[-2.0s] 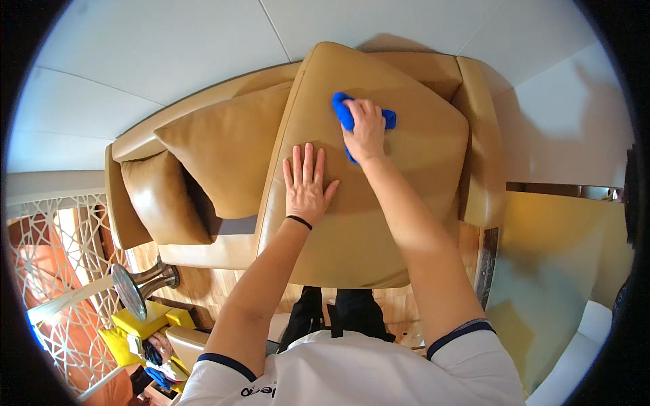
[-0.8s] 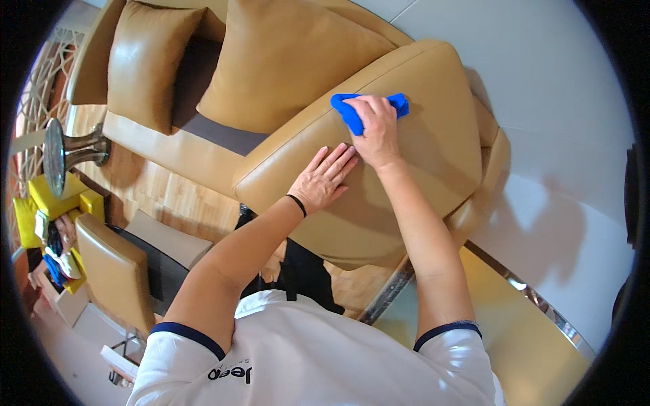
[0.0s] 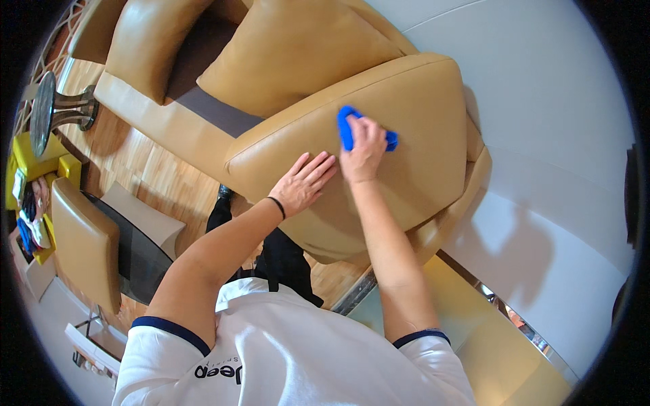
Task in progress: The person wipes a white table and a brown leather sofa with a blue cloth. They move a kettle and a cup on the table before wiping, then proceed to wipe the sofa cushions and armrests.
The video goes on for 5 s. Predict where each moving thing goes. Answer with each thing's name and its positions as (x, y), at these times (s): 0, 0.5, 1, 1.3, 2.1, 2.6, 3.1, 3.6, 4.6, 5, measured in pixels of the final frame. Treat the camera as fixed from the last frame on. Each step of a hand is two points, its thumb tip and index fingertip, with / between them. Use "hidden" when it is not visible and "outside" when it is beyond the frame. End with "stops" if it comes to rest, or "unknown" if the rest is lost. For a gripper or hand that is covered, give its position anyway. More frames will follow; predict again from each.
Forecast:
blue cloth: (362, 132) (333, 123) (285, 154) (254, 152) (283, 184) (335, 172) (365, 150) (402, 137) (436, 113) (453, 102)
left hand: (320, 195)/(335, 167) (314, 200)/(327, 177) (305, 204)/(313, 193) (297, 208)/(312, 190) (284, 149)/(276, 108) (293, 142)/(283, 93) (292, 145)/(283, 95) (330, 174)/(350, 136) (348, 168)/(369, 135) unknown
right hand: (348, 135)/(350, 117) (320, 134)/(313, 117) (278, 170)/(265, 160) (242, 169)/(235, 162) (272, 197)/(265, 185) (320, 171)/(325, 158) (351, 151)/(357, 135) (387, 134)/(396, 121) (423, 109)/(434, 97) (446, 93)/(458, 84)

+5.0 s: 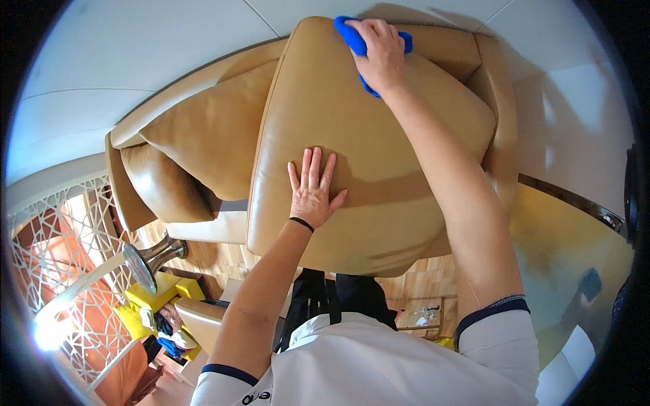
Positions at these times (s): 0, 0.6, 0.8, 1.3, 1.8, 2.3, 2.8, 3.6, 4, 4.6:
blue cloth: (370, 43) (323, 38) (317, 80) (383, 89) (416, 95) (445, 123) (463, 138) (406, 97) (375, 137) (406, 156)
right hand: (355, 43)/(348, 24) (304, 55)/(294, 38) (309, 97)/(294, 86) (377, 98)/(370, 80) (404, 105)/(402, 85) (440, 133)/(436, 110) (455, 152)/(462, 125) (402, 111)/(393, 85) (371, 151)/(358, 130) (394, 167)/(389, 152)

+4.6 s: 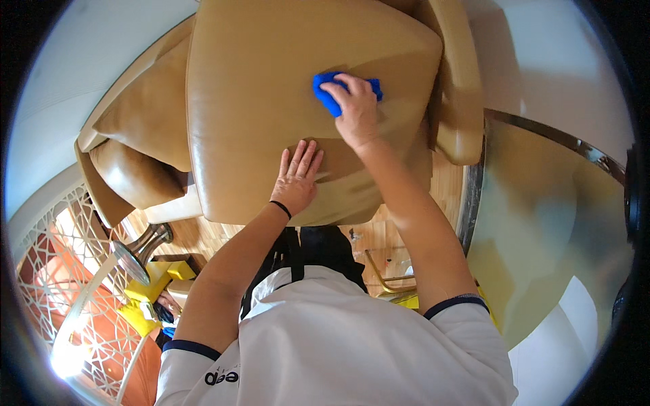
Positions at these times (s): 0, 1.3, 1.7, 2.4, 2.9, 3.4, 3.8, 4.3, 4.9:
blue cloth: (343, 91) (398, 99) (360, 119) (285, 120) (275, 167) (299, 167) (324, 158) (352, 148) (410, 121)
left hand: (313, 186)/(319, 152) (338, 166)/(350, 136) (321, 187)/(333, 165) (301, 206)/(312, 185) (294, 217)/(299, 195) (281, 214)/(285, 195) (295, 187)/(297, 159) (329, 183)/(329, 148) (326, 182)/(330, 148)
right hand: (333, 106)/(322, 91) (397, 104)/(394, 88) (353, 124)/(345, 111) (289, 126)/(273, 119) (278, 178)/(258, 175) (304, 174)/(284, 164) (321, 164)/(309, 158) (346, 158)/(333, 148) (411, 125)/(409, 107)

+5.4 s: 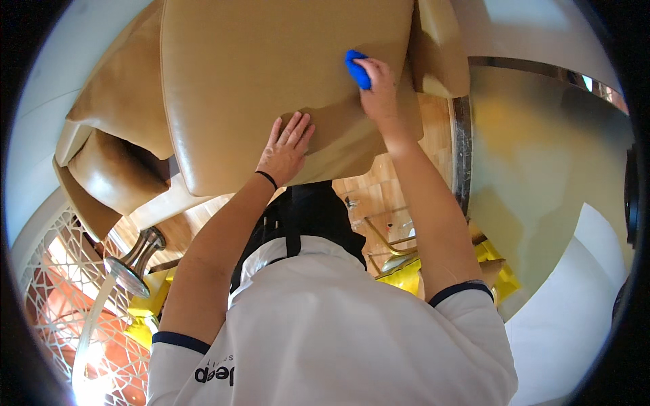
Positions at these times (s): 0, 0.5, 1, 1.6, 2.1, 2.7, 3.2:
blue cloth: (361, 69) (332, 86) (289, 114) (295, 167) (324, 160) (347, 156) (370, 135)
left hand: (303, 156)/(312, 126) (270, 164)/(270, 132) (245, 149)/(246, 120) (237, 148)/(240, 121) (270, 164)/(288, 141) (267, 169)/(287, 144) (283, 169)/(291, 143)
right hand: (363, 84)/(357, 62) (328, 95)/(317, 75) (285, 129)/(268, 113) (289, 187)/(280, 186) (320, 172)/(310, 167) (348, 165)/(339, 158) (370, 133)/(365, 124)

